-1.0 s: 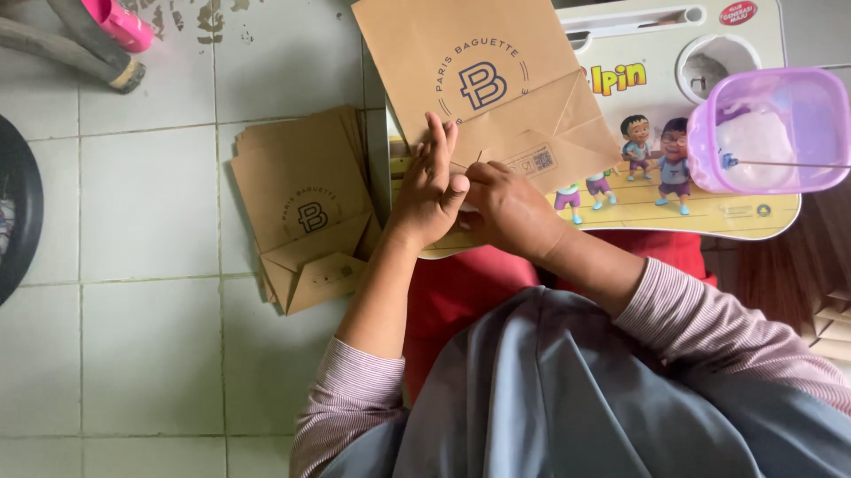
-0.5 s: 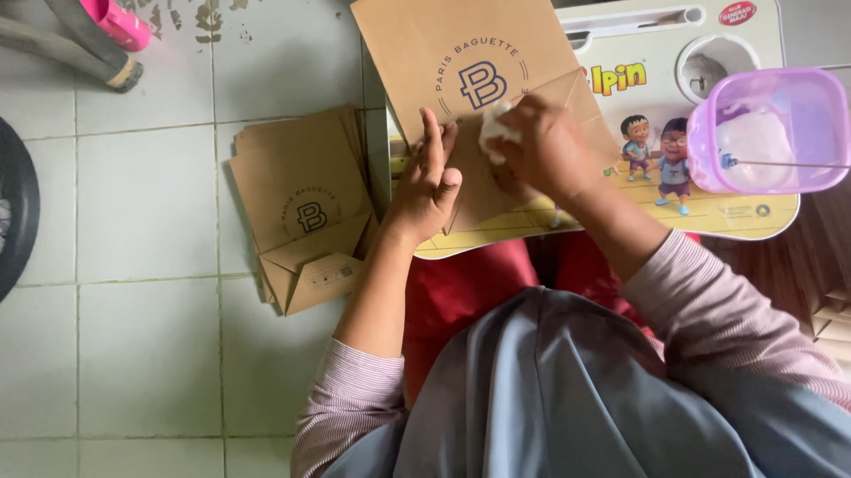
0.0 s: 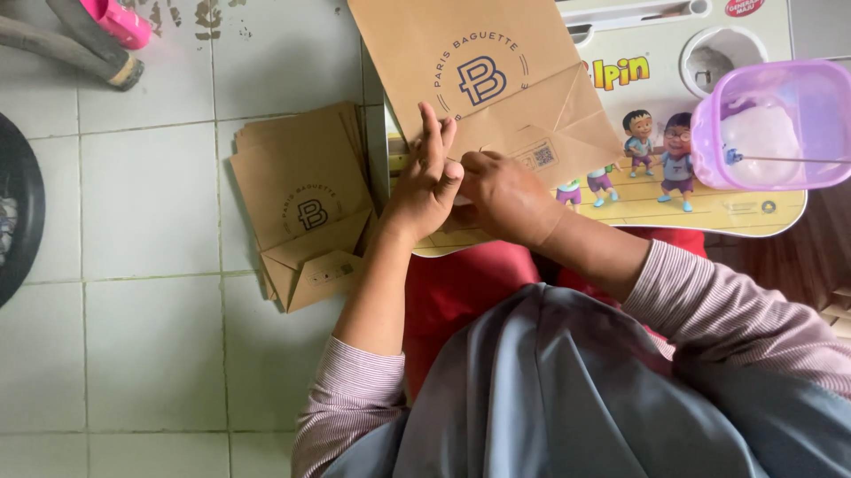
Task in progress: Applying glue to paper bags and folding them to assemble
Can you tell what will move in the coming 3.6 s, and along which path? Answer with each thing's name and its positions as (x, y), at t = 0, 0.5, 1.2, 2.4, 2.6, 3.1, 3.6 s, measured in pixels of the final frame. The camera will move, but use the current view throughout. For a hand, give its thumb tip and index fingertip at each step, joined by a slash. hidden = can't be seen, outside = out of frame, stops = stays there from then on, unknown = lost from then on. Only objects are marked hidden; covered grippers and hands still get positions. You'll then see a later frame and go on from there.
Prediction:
crumpled white cloth: (511, 148) (526, 169) (501, 117) (632, 119) (634, 115) (624, 262) (687, 111)
left hand: (457, 169)/(425, 108) (458, 167)/(430, 107) (500, 194)/(434, 112) (555, 232)/(561, 201) (601, 234)/(606, 201) (627, 270)/(629, 226) (484, 212)/(476, 180)
right hand: (466, 205)/(463, 184) (526, 189)/(526, 165) (497, 146)/(497, 125) (651, 141)/(643, 130) (634, 149)/(639, 120) (624, 274)/(632, 254) (730, 120)/(707, 87)

